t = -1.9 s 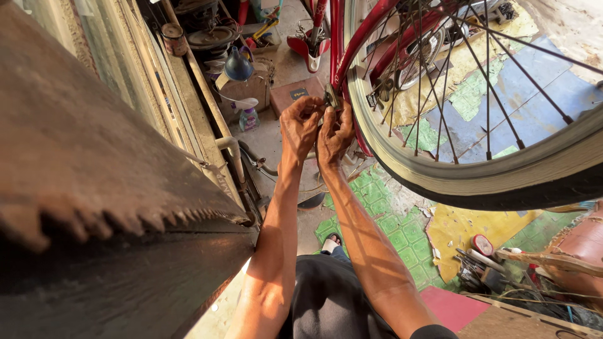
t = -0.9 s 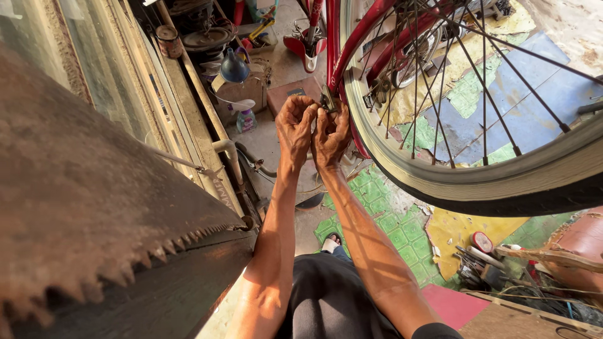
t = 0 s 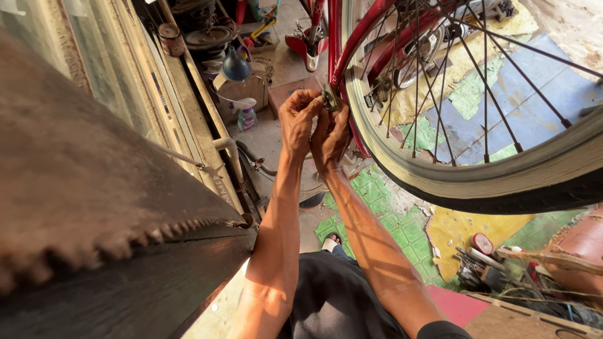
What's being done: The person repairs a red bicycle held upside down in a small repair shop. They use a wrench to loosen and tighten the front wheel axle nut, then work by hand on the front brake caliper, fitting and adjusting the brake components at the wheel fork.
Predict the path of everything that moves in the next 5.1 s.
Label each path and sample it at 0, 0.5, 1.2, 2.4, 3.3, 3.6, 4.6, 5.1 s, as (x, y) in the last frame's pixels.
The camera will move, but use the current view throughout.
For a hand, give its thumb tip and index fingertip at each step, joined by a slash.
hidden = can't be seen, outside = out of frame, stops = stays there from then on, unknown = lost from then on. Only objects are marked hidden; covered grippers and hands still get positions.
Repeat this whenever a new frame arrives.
left hand: (319, 96)/(319, 96) (317, 101)/(315, 101) (315, 106)/(314, 106) (319, 102)/(313, 101) (318, 103)/(316, 101) (313, 109)/(316, 103) (318, 110)/(319, 101) (318, 110)/(320, 101)
right hand: (324, 110)/(332, 100) (324, 109)/(329, 100) (322, 114)/(331, 98) (331, 112)/(325, 114) (331, 106)/(331, 113) (331, 105)/(333, 114) stops

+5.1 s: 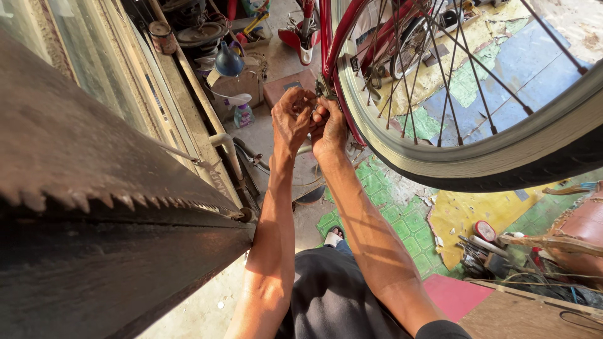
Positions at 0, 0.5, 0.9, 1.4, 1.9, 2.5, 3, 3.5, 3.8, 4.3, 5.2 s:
left hand: (308, 105)/(310, 96) (311, 101)/(312, 95) (307, 106)/(311, 94) (319, 103)/(314, 98) (317, 98)/(315, 96) (314, 99)/(310, 97) (312, 101)/(310, 99) (311, 100)/(309, 97) (304, 90)/(308, 96) (309, 86)/(311, 94) (321, 82)/(309, 99)
right hand: (324, 98)/(325, 104) (323, 99)/(325, 104) (323, 100)/(326, 110) (317, 124)/(317, 119) (323, 149)/(334, 148) (312, 116)/(342, 103) (310, 105)/(347, 91) (317, 110)/(345, 96) (326, 110)/(342, 97) (342, 102)/(351, 88) (331, 116)/(337, 108)

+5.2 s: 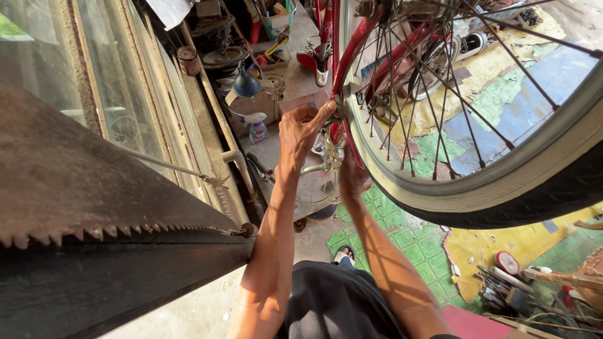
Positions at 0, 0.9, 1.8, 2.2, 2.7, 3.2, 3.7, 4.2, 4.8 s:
left hand: (332, 105)/(320, 121) (324, 108)/(321, 114) (323, 107)/(318, 106) (325, 108)/(322, 104) (313, 122)/(326, 104) (320, 112)/(320, 106) stops
right hand: (343, 138)/(348, 130) (324, 122)/(329, 115) (302, 196)/(302, 196) (286, 205)/(287, 201) (292, 190)/(293, 192) (329, 129)/(330, 125) (328, 124)/(328, 123) (325, 120)/(322, 122) (325, 120)/(318, 116)

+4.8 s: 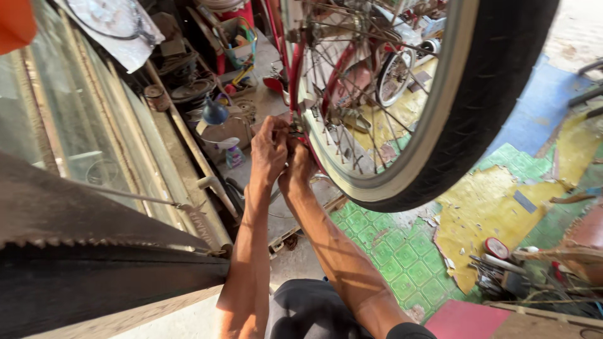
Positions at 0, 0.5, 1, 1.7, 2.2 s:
left hand: (282, 129)/(284, 124) (279, 132)/(281, 126) (282, 131)/(282, 125) (281, 132)/(283, 127) (273, 140)/(278, 131)

